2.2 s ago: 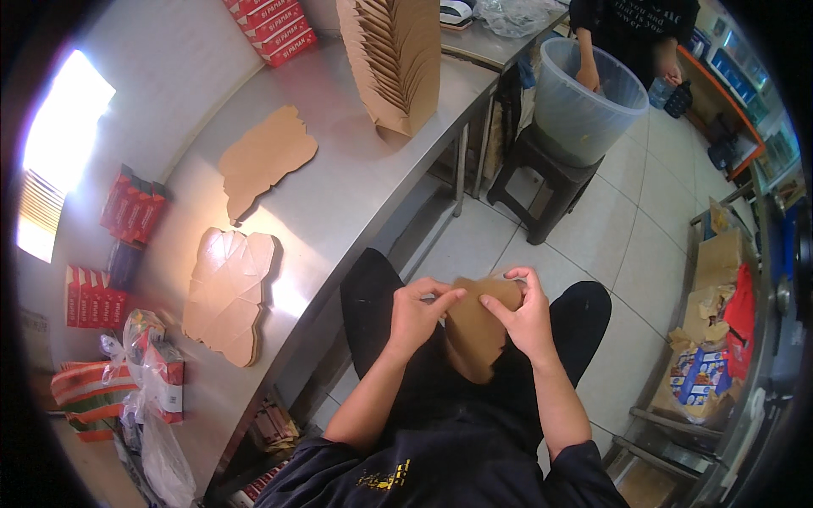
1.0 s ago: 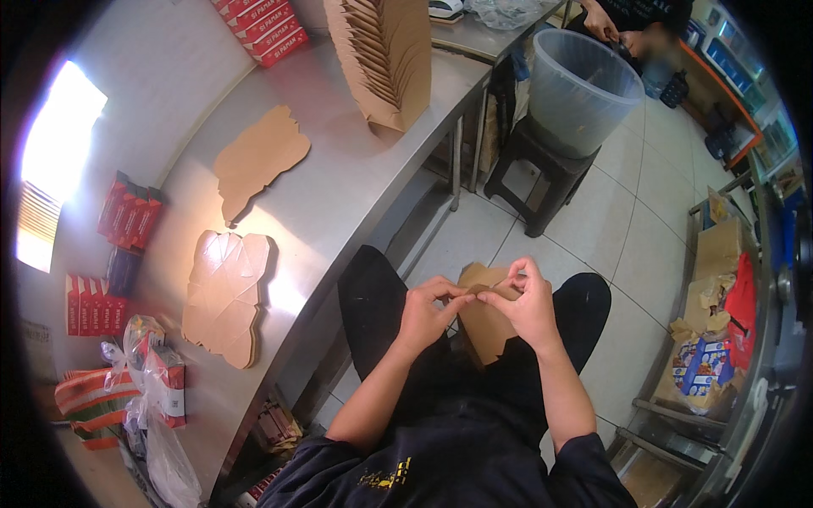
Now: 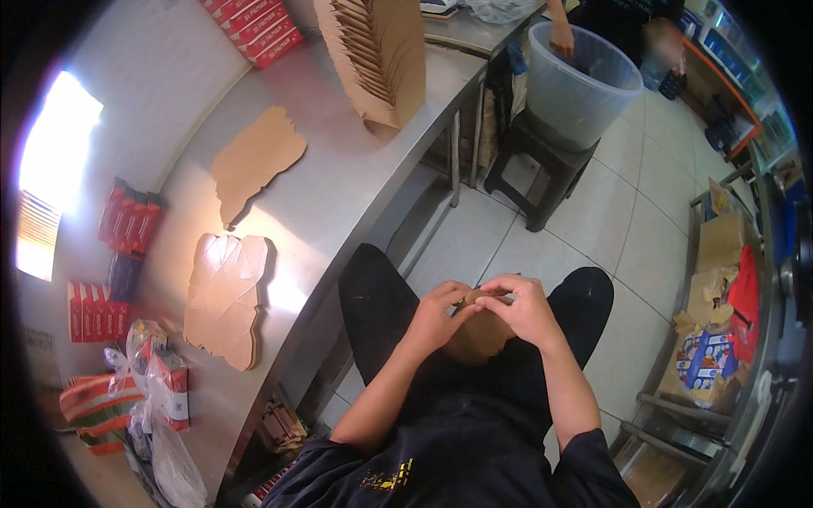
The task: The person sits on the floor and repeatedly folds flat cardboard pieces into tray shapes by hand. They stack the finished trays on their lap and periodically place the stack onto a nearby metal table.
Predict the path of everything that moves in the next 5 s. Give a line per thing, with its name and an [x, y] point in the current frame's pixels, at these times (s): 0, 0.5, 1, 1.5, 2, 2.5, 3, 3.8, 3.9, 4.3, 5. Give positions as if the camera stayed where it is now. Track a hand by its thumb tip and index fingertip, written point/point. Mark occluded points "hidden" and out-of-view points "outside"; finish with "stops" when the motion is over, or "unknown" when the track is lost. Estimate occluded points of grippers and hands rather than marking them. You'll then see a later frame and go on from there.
brown cardboard tray blank: [478, 333] [471, 321] [470, 323] [467, 294] [464, 287] [476, 297] [474, 264] [478, 283] [473, 282] stops
left hand: [477, 308]/[476, 291] [467, 298]/[462, 272] [464, 301]/[459, 288] [429, 264]/[429, 270] [464, 290]/[455, 257] [450, 280]/[447, 279] [446, 277]/[447, 281] [481, 276]/[480, 273] [478, 274]/[477, 272] stops
right hand: [482, 297]/[487, 286] [476, 299]/[488, 279] [475, 302]/[464, 286] [472, 280]/[483, 272] [485, 294]/[489, 288] [485, 288]/[502, 273] [510, 271]/[510, 262] [496, 268]/[506, 266] [488, 271]/[500, 269] [490, 270]/[497, 268] [489, 269]/[490, 267]

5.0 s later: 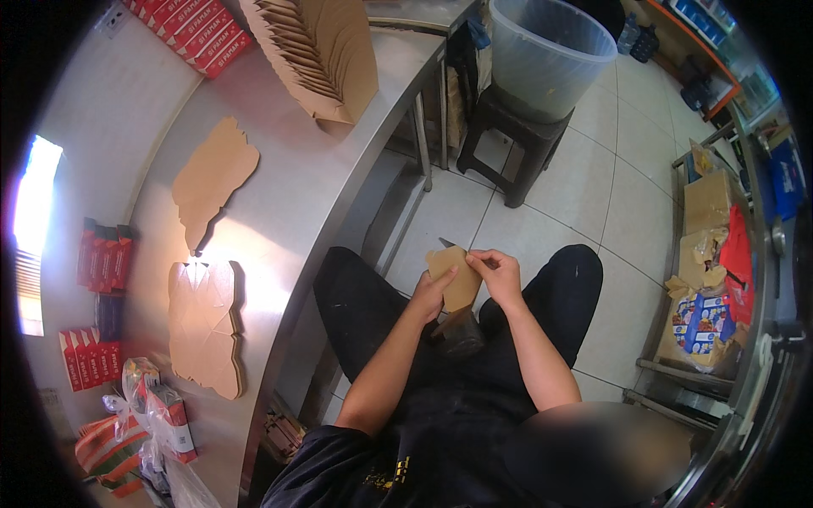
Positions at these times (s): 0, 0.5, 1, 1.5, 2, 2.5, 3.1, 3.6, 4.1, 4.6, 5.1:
brown cardboard tray blank: [455, 278] [456, 283] [455, 286] [454, 283] [443, 260] [449, 254] [452, 255] [440, 264] [435, 261] [460, 272] [445, 272]
left hand: [454, 267]/[458, 261] [451, 267]/[457, 263] [442, 265]/[460, 263] [425, 253]/[446, 252] [428, 251]/[444, 250] [450, 262]/[449, 256] [439, 257]/[452, 250] [422, 263]/[444, 250] [439, 260]/[447, 255] [468, 302]/[469, 282] [434, 261]/[448, 261]
right hand: [469, 257]/[470, 254] [473, 267]/[473, 263] [467, 266]/[475, 265] [464, 273]/[472, 253] [459, 278]/[465, 270] [465, 266]/[473, 268] [465, 261]/[477, 252] [464, 268]/[467, 258] [461, 270]/[470, 264] [476, 251]/[477, 242] [459, 287]/[457, 281]

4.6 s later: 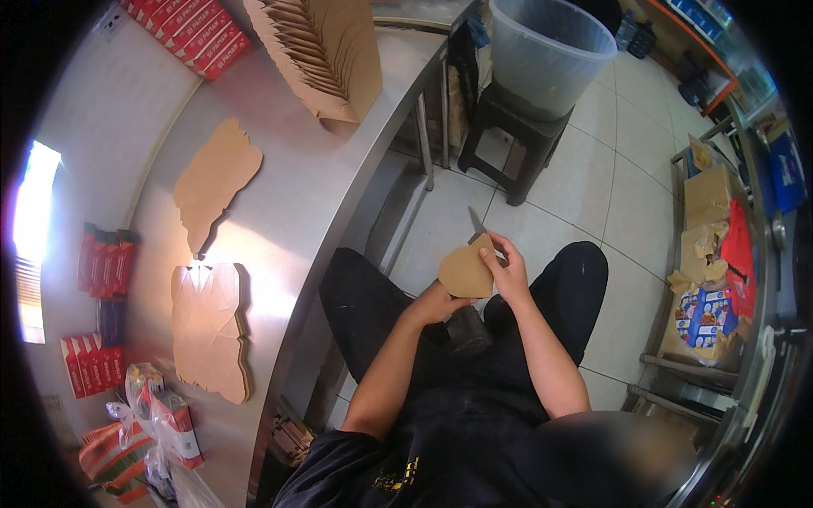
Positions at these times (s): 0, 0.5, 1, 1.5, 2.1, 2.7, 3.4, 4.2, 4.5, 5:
brown cardboard tray blank: [466, 271] [451, 270] [453, 258] [455, 258] [452, 259] [463, 276] [466, 280] [461, 283] stops
left hand: [474, 300]/[475, 280] [440, 260]/[453, 259] [450, 262]/[454, 258] [448, 257]/[455, 254] [441, 256]/[457, 248] [454, 264]/[465, 258] [451, 262]/[467, 264] [463, 276]/[468, 266] stops
right hand: [481, 249]/[483, 240] [466, 285]/[464, 279] [466, 271]/[475, 269] [471, 266]/[479, 264] [472, 261]/[477, 253] [468, 265]/[483, 262] [482, 258]/[483, 253] [468, 263]/[477, 256] [471, 263]/[477, 259] [471, 267]/[474, 266]

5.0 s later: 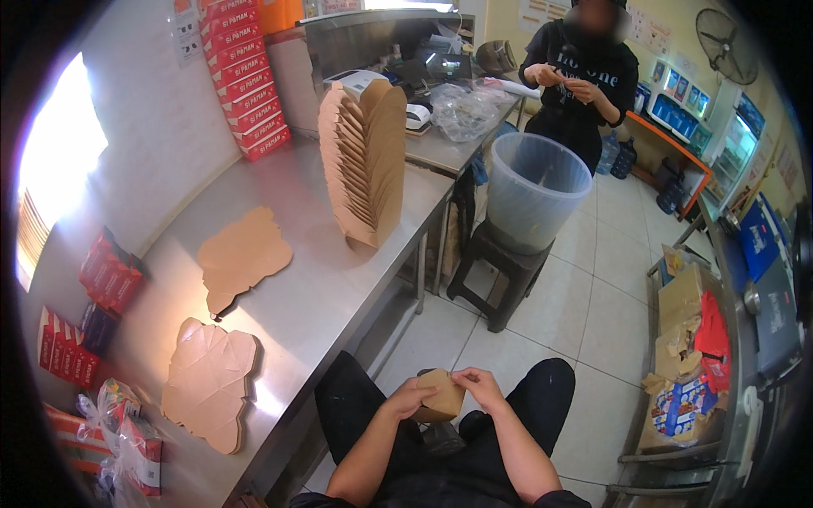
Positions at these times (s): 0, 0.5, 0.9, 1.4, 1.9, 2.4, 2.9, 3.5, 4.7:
brown cardboard tray blank: [440, 395] [438, 414] [448, 375] [453, 365] [452, 359] [454, 352] [510, 364] [553, 370] [575, 394]
stack of nested cardboard trays: [362, 163] [362, 163] [362, 163] [362, 163] [362, 163] [362, 163] [362, 163] [439, 193] [518, 386]
left hand: [441, 390]/[447, 381] [444, 406]/[452, 401] [423, 361]/[410, 359] [446, 377]/[442, 366] [443, 373]/[436, 368] [444, 382]/[429, 370] [455, 353]/[435, 319] [429, 261]/[379, 210] [455, 405]/[466, 357]
right hand: [452, 380]/[455, 379] [448, 417]/[456, 402] [451, 383]/[469, 371] [461, 368]/[474, 367] [461, 367]/[475, 368] [489, 361]/[491, 354] [515, 371]/[512, 358] [561, 378]/[563, 363] [570, 403]/[552, 381]

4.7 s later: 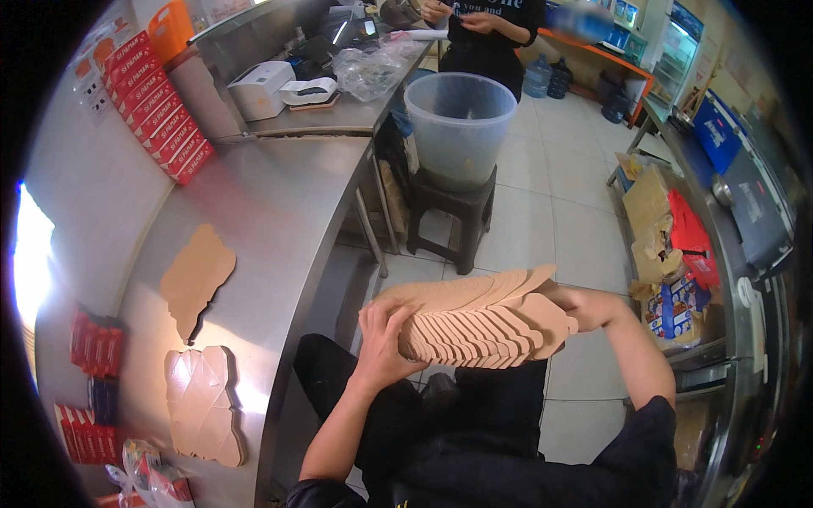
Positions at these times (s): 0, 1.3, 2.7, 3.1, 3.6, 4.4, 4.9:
brown cardboard tray blank: [544, 317] [523, 272] hidden hidden hidden hidden hidden
stack of nested cardboard trays: [473, 323] [454, 298] [242, 168] stops
brown cardboard tray blank: [197, 277] [197, 277] [195, 270] [162, 248] [345, 338] [419, 367] [409, 393]
left hand: [427, 357]/[417, 306] [425, 344]/[398, 289] [218, 289]/[207, 277] [159, 270]/[150, 274] [309, 343]/[288, 321] [412, 364]/[410, 347] [421, 358]/[424, 342]
right hand: [540, 328]/[516, 309] [501, 294]/[488, 280] [465, 345]/[459, 332] [473, 346]/[466, 333] [433, 370]/[432, 323] [439, 337]/[435, 316] [430, 346]/[425, 337]

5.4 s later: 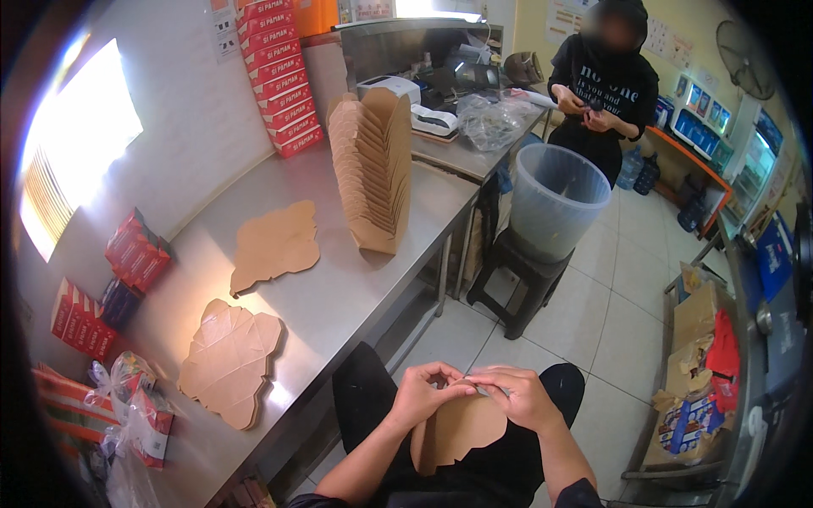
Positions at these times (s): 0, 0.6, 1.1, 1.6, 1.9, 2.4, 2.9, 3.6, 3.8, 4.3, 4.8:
brown cardboard tray blank: [457, 425] [474, 400] [485, 398] [480, 384] [481, 387] [481, 384] [474, 401] [473, 388] [474, 397] [459, 383] [468, 394]
left hand: [471, 388]/[462, 379] [451, 362]/[446, 360] [454, 376]/[448, 370] [445, 370]/[446, 359] [444, 368]/[444, 346] [444, 369]/[445, 352] [433, 365]/[433, 376] [462, 387]/[461, 371] [447, 375]/[445, 368] [454, 385]/[446, 360] [440, 376]/[439, 370]
right hand: [479, 387]/[477, 378] [472, 393]/[473, 369] [487, 369]/[477, 360] [483, 366]/[480, 367] [482, 366]/[481, 367] [482, 362]/[480, 363] [471, 368]/[472, 370] [474, 389]/[475, 371] [472, 376]/[482, 365] [482, 388]/[487, 382] [470, 386]/[486, 371]

